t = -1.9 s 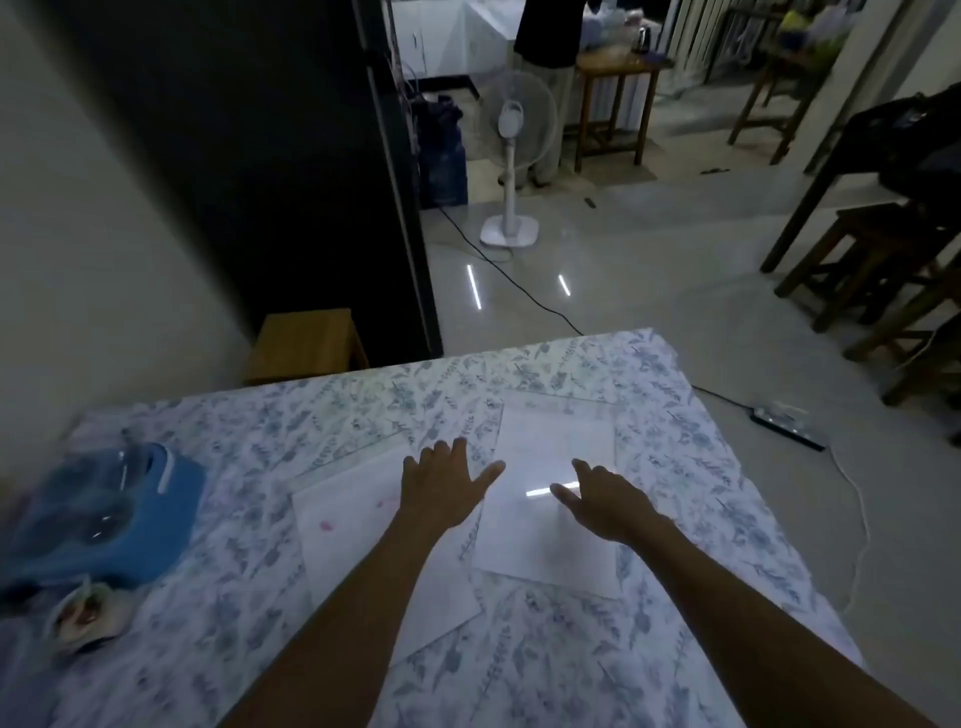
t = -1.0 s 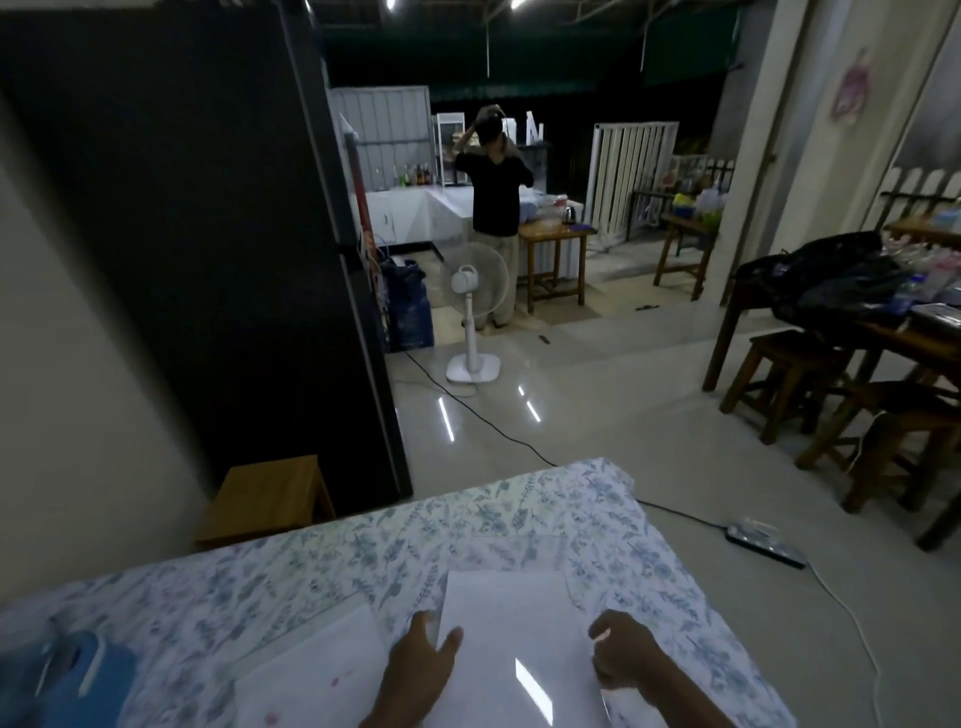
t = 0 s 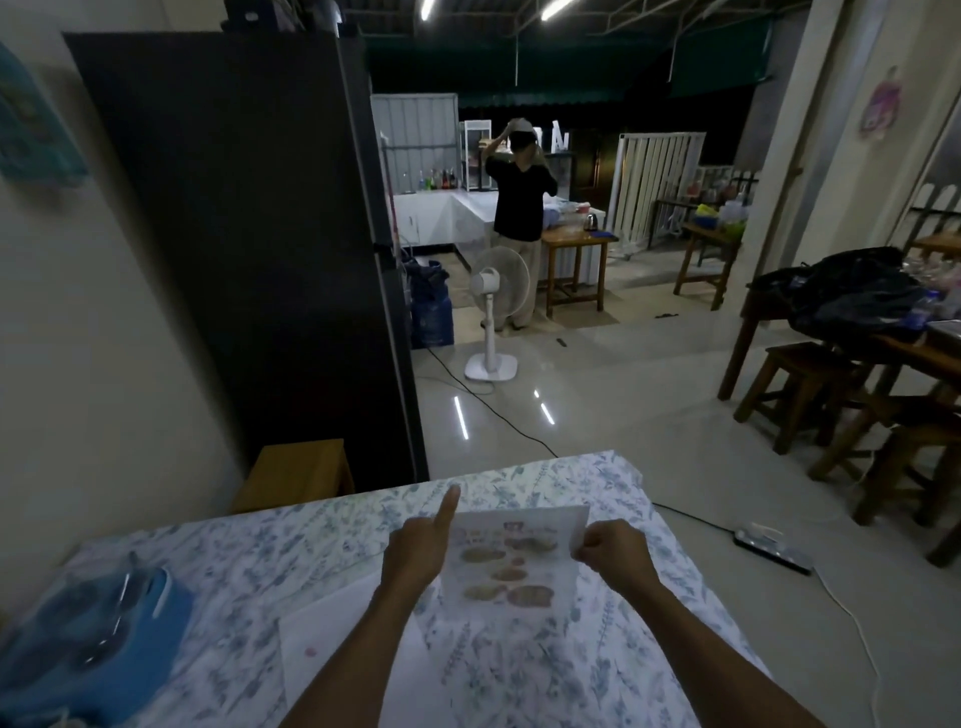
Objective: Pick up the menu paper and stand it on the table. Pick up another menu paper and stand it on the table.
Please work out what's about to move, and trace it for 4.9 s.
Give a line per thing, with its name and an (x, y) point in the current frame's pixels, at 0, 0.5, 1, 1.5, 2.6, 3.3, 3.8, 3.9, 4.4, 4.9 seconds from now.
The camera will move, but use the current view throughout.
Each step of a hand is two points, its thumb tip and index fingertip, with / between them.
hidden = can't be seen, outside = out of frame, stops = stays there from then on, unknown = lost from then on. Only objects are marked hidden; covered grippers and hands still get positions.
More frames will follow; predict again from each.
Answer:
Thai food menu in clear stand: (510, 567) (499, 535) (492, 542) stops
Chinese food menu in clear stand: (342, 648) (342, 648) (342, 648) (342, 648) (316, 626) (329, 572) (333, 571) (334, 570) (329, 571) (311, 576)
left hand: (456, 483)/(459, 540) (454, 528)/(440, 511) (435, 565)/(413, 540) outside/(298, 727) (213, 637)/(216, 633) (234, 552)/(238, 557) (240, 556)/(241, 560) (240, 557)/(241, 561) (253, 573)/(250, 586) (428, 580)/(417, 570)
right hand: (575, 554)/(584, 556) (554, 508)/(553, 507) (523, 545)/(542, 528) (385, 711)/(408, 688) (382, 586)/(390, 583) (389, 526)/(386, 529) (394, 529)/(388, 533) (396, 532)/(390, 531) (416, 560)/(418, 540) (529, 584)/(544, 560)

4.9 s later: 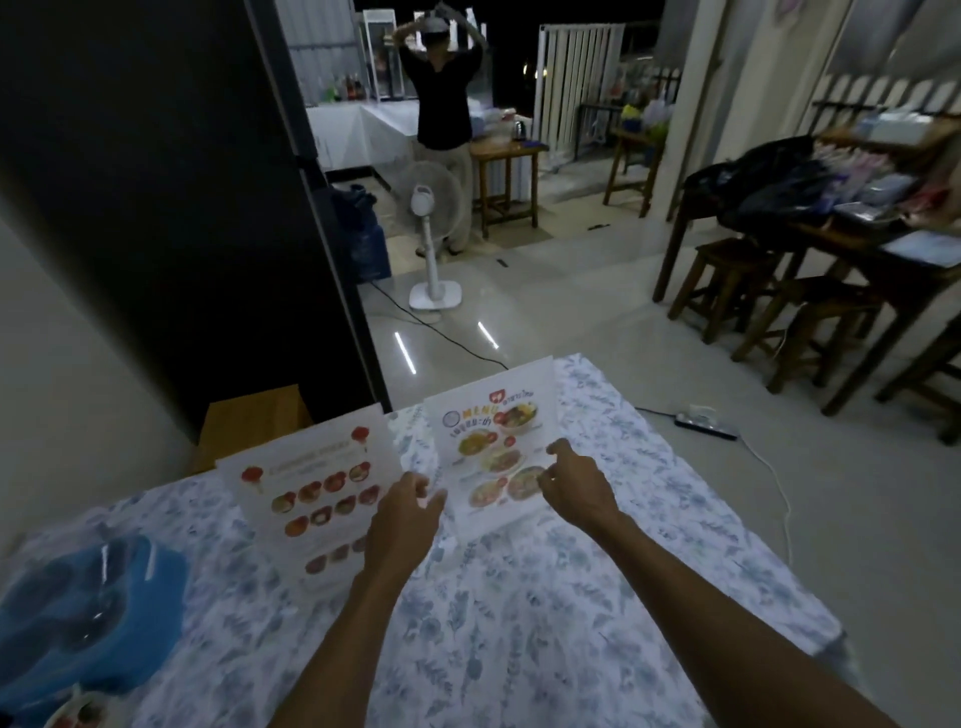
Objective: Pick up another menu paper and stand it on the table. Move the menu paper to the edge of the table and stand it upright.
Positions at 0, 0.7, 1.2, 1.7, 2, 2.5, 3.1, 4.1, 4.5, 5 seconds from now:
Thai food menu in clear stand: (497, 449) (507, 414) (556, 340) (553, 320) (545, 322) stops
Chinese food menu in clear stand: (317, 504) (317, 504) (317, 504) (317, 504) (317, 504) (317, 504) (317, 504) (317, 504) (346, 501) (355, 509)
left hand: (443, 488)/(427, 483) (485, 430)/(465, 426) (536, 351)/(516, 352) (538, 331)/(521, 335) (528, 337)/(513, 338) (533, 353)/(506, 343) (525, 389)/(498, 383) (296, 574)/(259, 580) (322, 584)/(294, 583) (325, 583)/(295, 585)
right hand: (539, 475)/(548, 453) (537, 415)/(542, 407) (582, 349)/(587, 340) (575, 324)/(587, 322) (571, 329)/(582, 324) (575, 341)/(592, 330) (551, 395)/(573, 377) (393, 544)/(420, 519) (416, 547)/(417, 542) (420, 548)/(419, 550)

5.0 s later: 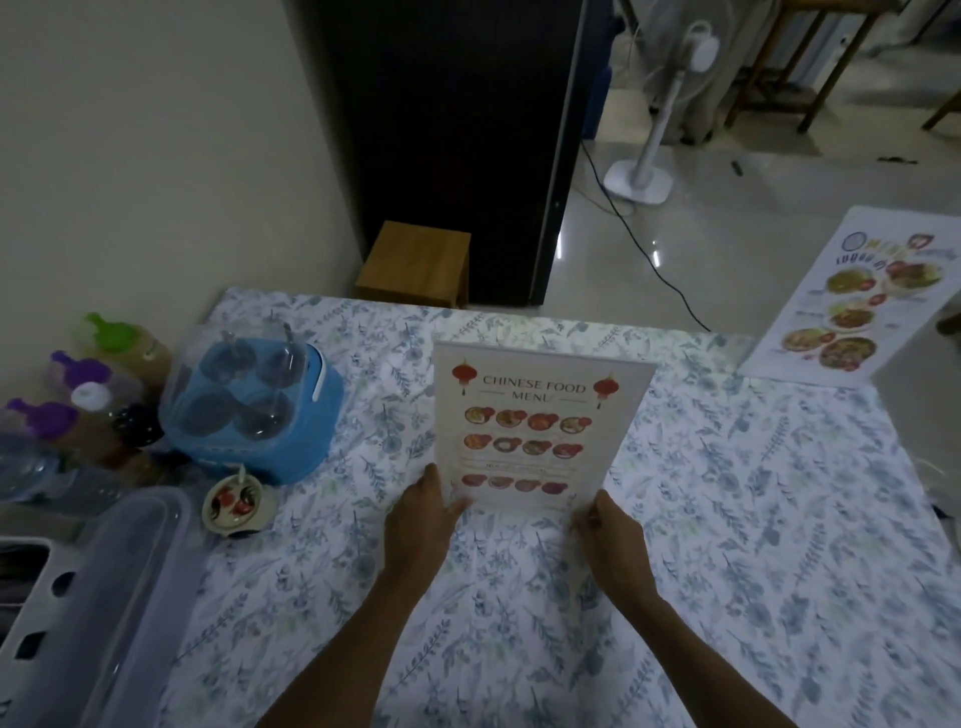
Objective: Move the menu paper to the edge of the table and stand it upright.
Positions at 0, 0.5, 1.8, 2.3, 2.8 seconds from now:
Chinese food menu in clear stand: (529, 432) (510, 325) (268, 245) (241, 237) (236, 234)
left hand: (473, 494)/(441, 476) (430, 387)/(408, 366) (222, 288)/(220, 305) (226, 282)/(217, 286) (224, 270)/(217, 288)
right hand: (582, 510)/(577, 509) (533, 428)/(537, 413) (319, 310)/(322, 309) (296, 307)/(300, 305) (305, 317)/(310, 316)

